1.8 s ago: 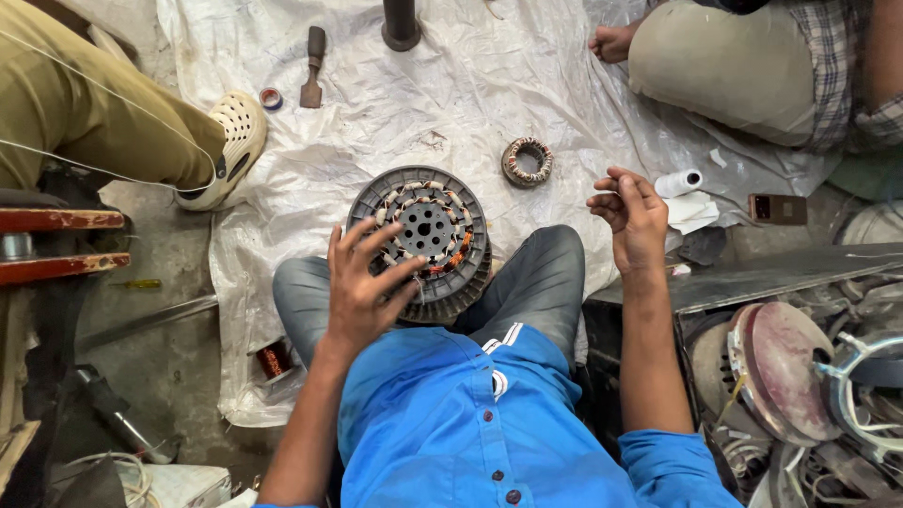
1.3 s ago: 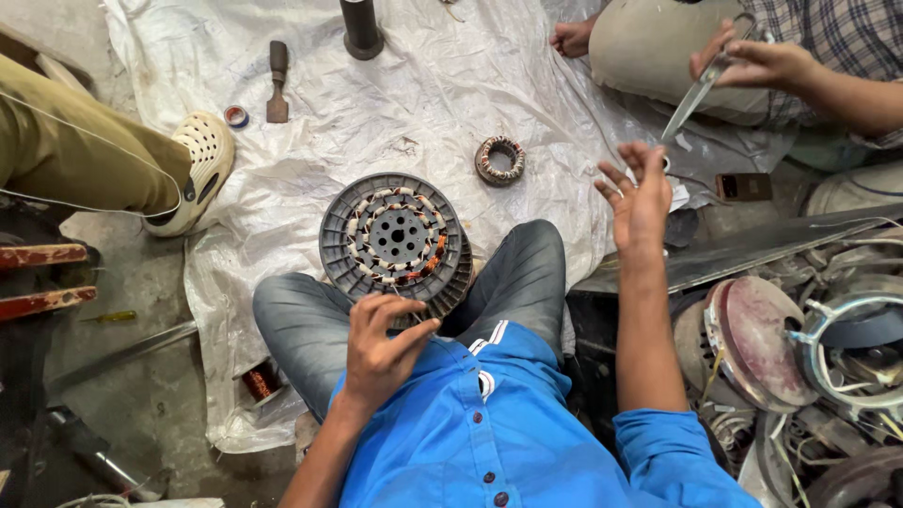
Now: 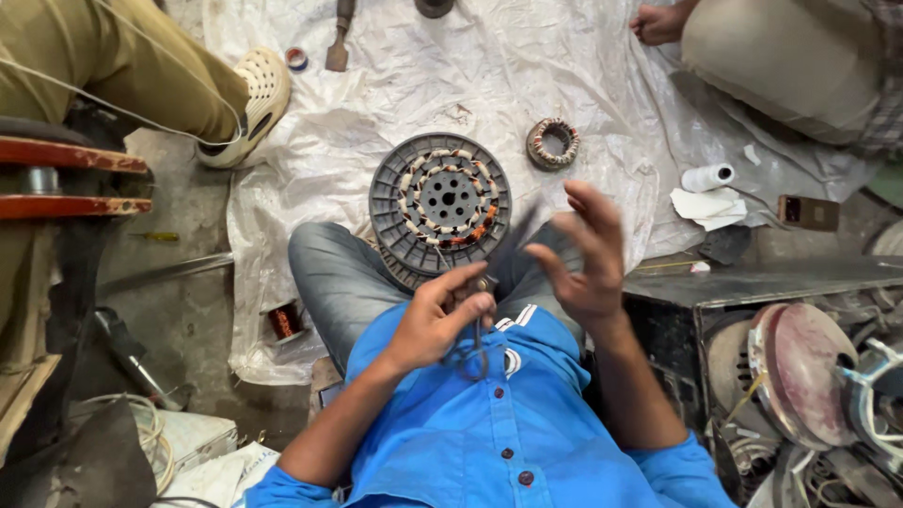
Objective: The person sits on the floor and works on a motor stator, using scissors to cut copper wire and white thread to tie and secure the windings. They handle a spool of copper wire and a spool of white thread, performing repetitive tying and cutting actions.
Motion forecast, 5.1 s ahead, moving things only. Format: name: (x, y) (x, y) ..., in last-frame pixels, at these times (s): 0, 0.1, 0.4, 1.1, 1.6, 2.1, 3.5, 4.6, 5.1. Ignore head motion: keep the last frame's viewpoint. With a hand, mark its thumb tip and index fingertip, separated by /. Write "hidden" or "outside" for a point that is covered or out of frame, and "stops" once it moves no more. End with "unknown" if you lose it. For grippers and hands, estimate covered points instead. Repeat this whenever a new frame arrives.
metal scissors: (488, 282) (476, 267) (490, 252) (528, 265) (519, 269) (506, 261) (606, 233) (631, 169) (600, 177)
thin piece of copper wire: hidden hidden hidden hidden (426, 248) (431, 248) (418, 268) (436, 267) (444, 265)
left hand: (488, 300)/(495, 270) (479, 285)/(487, 264) (494, 270)/(495, 232) (449, 254)/(425, 255) (421, 248)/(414, 250) (428, 252)/(423, 248) (410, 273)/(414, 269) (420, 269)/(435, 274) (432, 265)/(444, 267)
right hand: (529, 255)/(537, 227) (530, 257)/(541, 230) (520, 315)/(494, 277) (527, 322)/(548, 259) (540, 295)/(553, 251) (529, 285)/(533, 244) (573, 263)/(597, 240) (619, 192)/(626, 180) (570, 203)/(565, 200)

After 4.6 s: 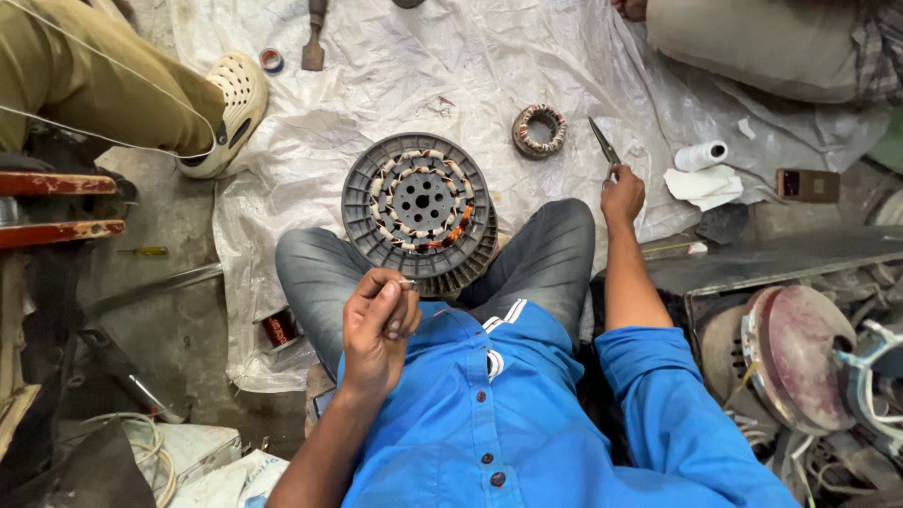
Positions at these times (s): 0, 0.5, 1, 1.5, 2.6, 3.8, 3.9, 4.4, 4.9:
metal scissors: (611, 157) (589, 171) stops
thin piece of copper wire: (406, 282) (415, 279) (394, 295) (434, 300) (423, 293) (440, 308) (433, 317) (438, 313) (453, 316)
left hand: (389, 286)/(406, 289) (401, 281)/(415, 282) (356, 259)/(365, 252) (427, 314)/(431, 307) (395, 303)/(408, 300) (418, 320)/(418, 311) (424, 325)/(423, 314) (396, 322)/(398, 314) (386, 334)/(386, 328)
right hand: (605, 173)/(612, 160) (551, 194)/(546, 190) (441, 330)/(437, 325) (446, 312)/(443, 307) (504, 281)/(492, 268) (459, 338)/(457, 301) (441, 327)/(439, 310) (481, 310)/(482, 305) (528, 303)/(528, 298)

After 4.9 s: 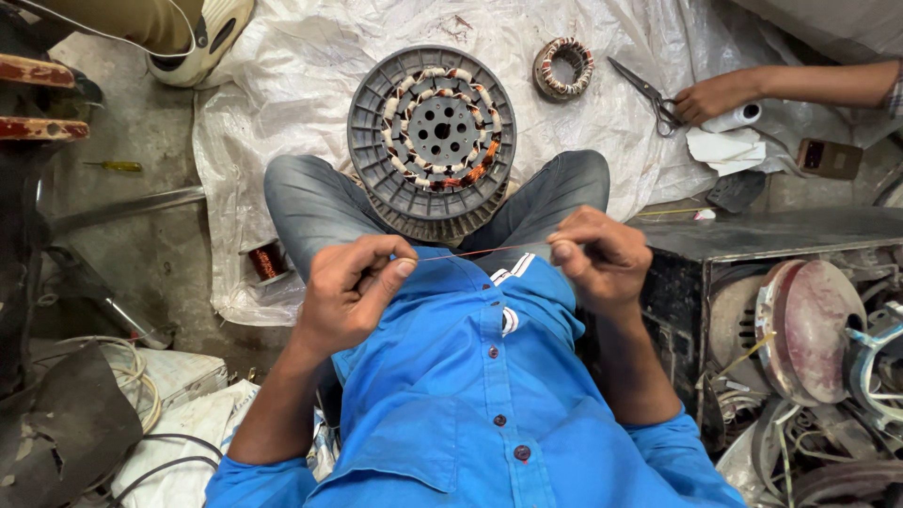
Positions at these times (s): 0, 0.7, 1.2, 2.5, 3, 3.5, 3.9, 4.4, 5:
thin piece of copper wire: (480, 251) (459, 272) (456, 271) (476, 259) (484, 216) (489, 222) (471, 224) (470, 249) (473, 246)
left hand: (408, 263)/(409, 256) (436, 272)/(430, 266) (437, 257)/(428, 254) (406, 259)/(395, 256) (341, 226)/(334, 223) (319, 249)/(328, 254) (267, 228)/(290, 251) (399, 234)/(404, 220) (465, 256)/(464, 244)
right hand: (560, 245)/(559, 241) (474, 274)/(487, 255) (478, 284)/(483, 278) (548, 253)/(556, 249) (663, 208)/(659, 206) (645, 198)/(637, 203) (597, 211)/(593, 211) (522, 246)/(528, 241) (478, 255)/(485, 247)

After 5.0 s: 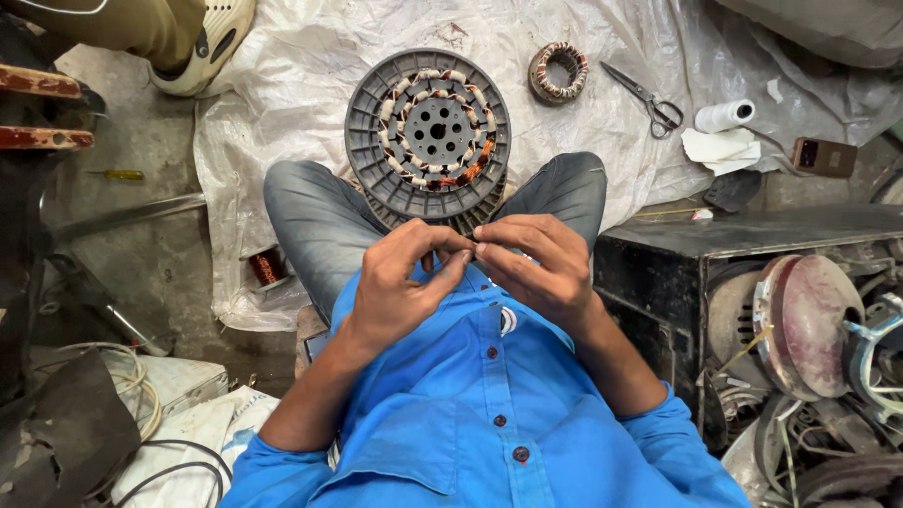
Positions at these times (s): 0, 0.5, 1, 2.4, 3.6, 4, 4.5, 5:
thin piece of copper wire: (474, 246) (485, 254) (485, 254) (476, 254) (482, 263) (472, 263) stops
left hand: (466, 256)/(464, 243) (479, 267)/(476, 247) (479, 259)/(475, 246) (469, 261)/(469, 251) (473, 276)/(478, 262) (464, 270)/(465, 257) stops
right hand: (479, 254)/(485, 246) (484, 257)/(498, 246) (488, 257)/(500, 248) (482, 247)/(488, 247) (485, 274)/(486, 265) (477, 263)/(482, 258) stops

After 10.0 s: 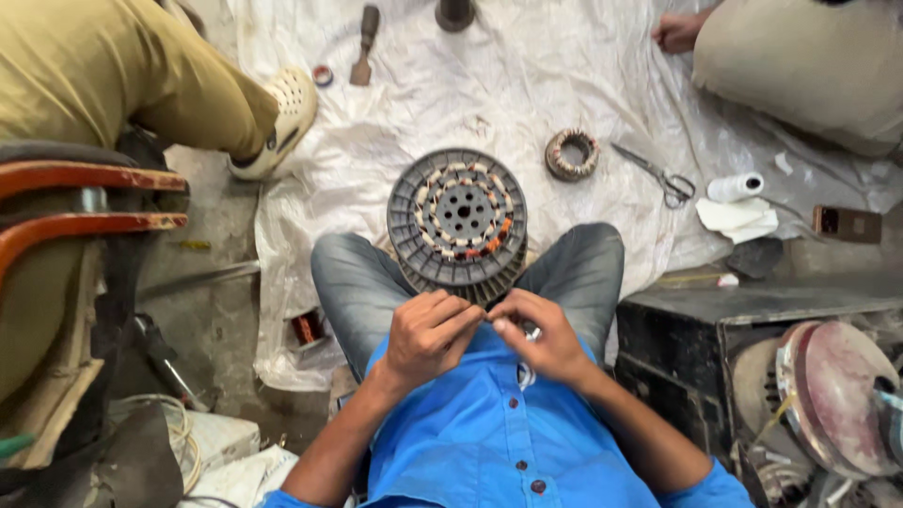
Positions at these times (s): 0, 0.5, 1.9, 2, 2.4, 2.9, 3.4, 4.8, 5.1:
right hand: (497, 327)/(495, 319) (500, 324)/(498, 316) (500, 307)/(499, 321) (501, 306)/(497, 315) (492, 318)/(496, 311) (490, 324)/(498, 311) (492, 324)/(496, 308) stops

